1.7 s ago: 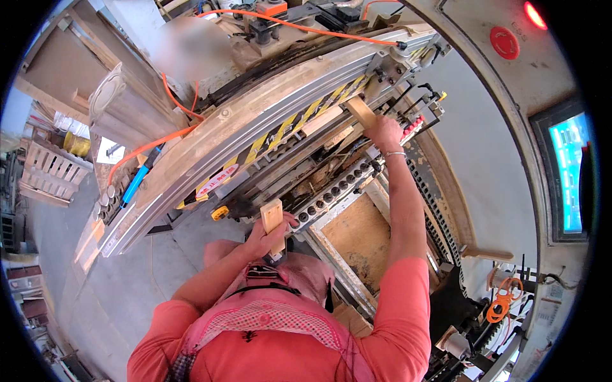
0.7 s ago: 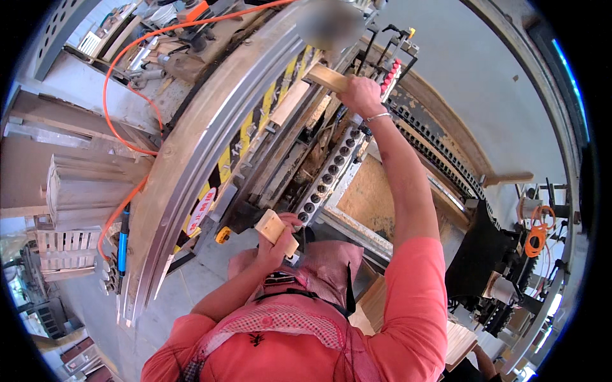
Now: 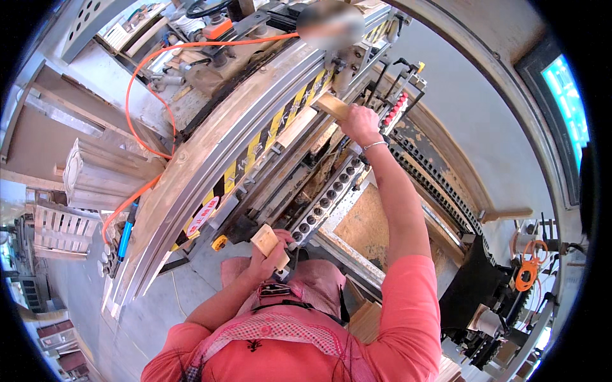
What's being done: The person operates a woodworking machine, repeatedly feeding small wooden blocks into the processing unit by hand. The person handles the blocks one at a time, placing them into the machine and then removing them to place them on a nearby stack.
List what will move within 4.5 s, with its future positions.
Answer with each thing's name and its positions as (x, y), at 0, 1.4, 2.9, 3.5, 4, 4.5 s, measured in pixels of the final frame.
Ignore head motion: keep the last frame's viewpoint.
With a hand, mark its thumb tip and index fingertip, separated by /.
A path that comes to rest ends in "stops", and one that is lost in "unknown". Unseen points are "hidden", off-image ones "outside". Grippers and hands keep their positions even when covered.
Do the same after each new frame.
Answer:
small wooden block: (271, 246) (265, 253) (267, 255) (263, 257) (265, 260) (275, 260)
left hand: (282, 245)/(284, 247) (263, 241)/(282, 240) (277, 253)/(279, 255) (273, 255)/(275, 256) (277, 264)/(279, 263) (290, 264)/(293, 263)
right hand: (344, 121)/(353, 117) (341, 118)/(356, 113) (334, 118)/(336, 115) (334, 119)/(335, 116) (330, 117)/(333, 113) (339, 122)/(352, 115)

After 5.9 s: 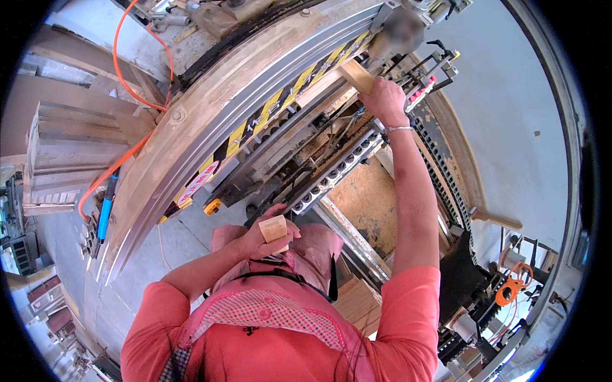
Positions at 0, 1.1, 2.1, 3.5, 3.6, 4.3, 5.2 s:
small wooden block: (274, 233) (287, 225) (138, 158) hidden hidden hidden hidden
small wooden block: (358, 77) (357, 77) (374, 101) (374, 101) (374, 101) (374, 101) (361, 80)
small wooden block: hidden hidden hidden (389, 345) (386, 342) (367, 320) (367, 77)
left hand: (290, 238)/(294, 237) (298, 234)/(300, 227) (128, 153)/(131, 148) (205, 218)/(205, 200) (210, 221)/(211, 201) (247, 246)/(258, 234) (273, 232)/(278, 223)
right hand: (365, 95)/(377, 89) (364, 92)/(379, 86) (362, 206)/(374, 193) (382, 350)/(391, 357) (380, 346)/(387, 352) (354, 329)/(367, 331) (373, 100)/(384, 93)

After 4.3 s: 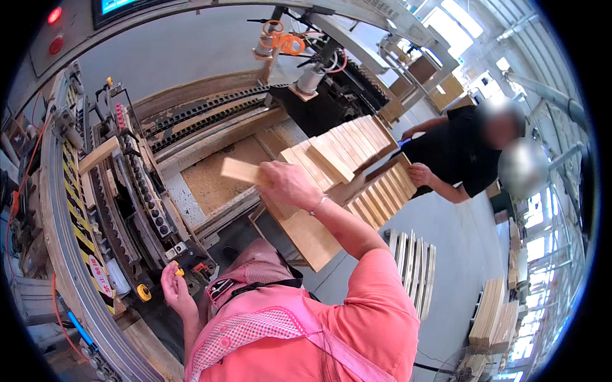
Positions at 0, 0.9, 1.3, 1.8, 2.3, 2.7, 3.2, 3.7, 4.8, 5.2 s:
small wooden block: (98, 155) (93, 162) (99, 157) (121, 216) (136, 239) stops
small wooden block: (251, 174) (96, 158) (105, 150) (132, 197) (106, 153) (99, 161) (95, 163) stops
left hand: (178, 277)/(169, 265) (166, 251)/(162, 246) (145, 218)/(135, 214) (147, 203)/(139, 196) (143, 230)/(148, 225) (147, 234)/(152, 228) stops
right hand: (262, 187)/(267, 174) (109, 157)/(107, 148) (124, 150)/(118, 141) (150, 199)/(142, 195) (124, 152)/(120, 141) (111, 161)/(110, 150) (104, 165)/(105, 152) (100, 168)/(101, 157) (100, 163)/(100, 158) (99, 168)/(100, 159)

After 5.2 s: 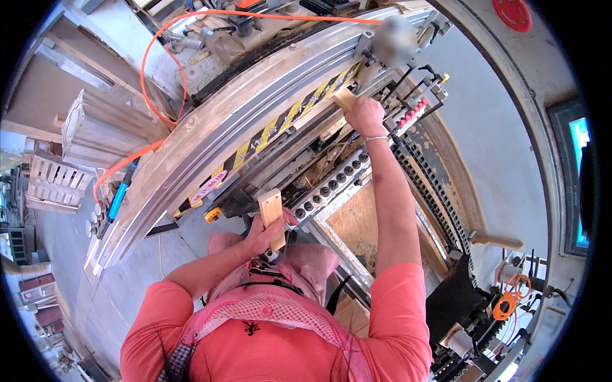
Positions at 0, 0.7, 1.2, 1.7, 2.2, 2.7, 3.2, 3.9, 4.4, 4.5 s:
small wooden block: (273, 219) (283, 218) (286, 215) (282, 214) (278, 217) (275, 216) (273, 217) (272, 219) (267, 223) (249, 237)
left hand: (282, 221)/(288, 221) (292, 220)/(296, 216) (295, 221)/(298, 221) (292, 220)/(294, 217) (289, 220)/(295, 222) (287, 218)/(293, 221) (284, 218)/(293, 222) (283, 220)/(290, 222) (276, 222)/(284, 221) (258, 237)/(267, 234)

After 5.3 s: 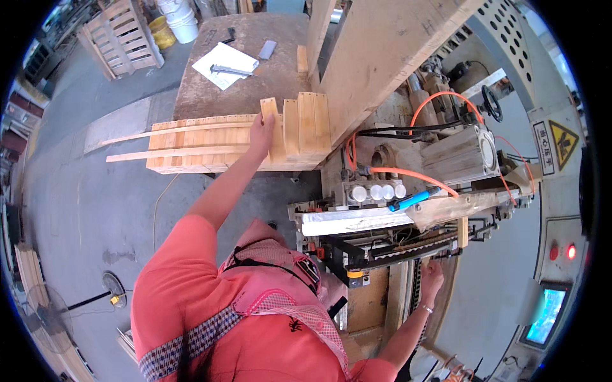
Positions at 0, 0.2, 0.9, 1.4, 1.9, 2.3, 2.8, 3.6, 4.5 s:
small wooden block: (463, 231) (463, 231) (463, 231) (463, 231) (463, 231) (463, 231) (463, 231) (457, 210) (402, 263)
small wooden block: hidden hidden outside outside outside (360, 376) (400, 327) (464, 214) (437, 266)
left hand: (271, 117)/(271, 116) (282, 112)/(281, 111) (294, 96)/(294, 93) (299, 203)/(310, 189) (316, 234)/(334, 225) (323, 244)/(339, 239) (337, 250)/(346, 249) (383, 269)/(388, 266) (405, 259)/(403, 259)
right hand: (424, 266)/(430, 263) (400, 298)/(405, 295) (329, 316)/(334, 318) outside outside (344, 370)/(346, 376) (376, 329)/(387, 331) (452, 223)/(458, 223) (415, 282)/(420, 278)

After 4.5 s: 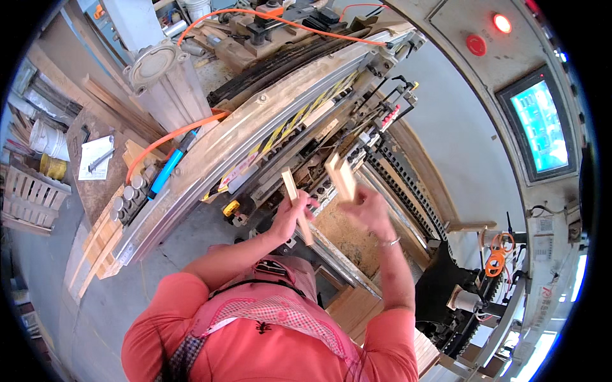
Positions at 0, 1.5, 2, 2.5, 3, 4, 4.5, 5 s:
small wooden block: (297, 206) (298, 202) (299, 202) (294, 202) (265, 227) (143, 172) hidden hidden
small wooden block: (343, 179) (349, 102) stops
left hand: (305, 197)/(309, 198) (298, 200)/(305, 204) (298, 200)/(306, 206) (293, 197)/(304, 203) (269, 227)/(272, 216) (140, 174)/(140, 170) (126, 191)/(123, 187) (281, 213)/(283, 210)
right hand: (345, 208)/(351, 199) (346, 117)/(357, 114) (347, 114)/(355, 112) (346, 114)/(356, 111) (347, 113)/(359, 111) (365, 111)/(370, 108) (351, 112)/(361, 110) (347, 114)/(356, 111)

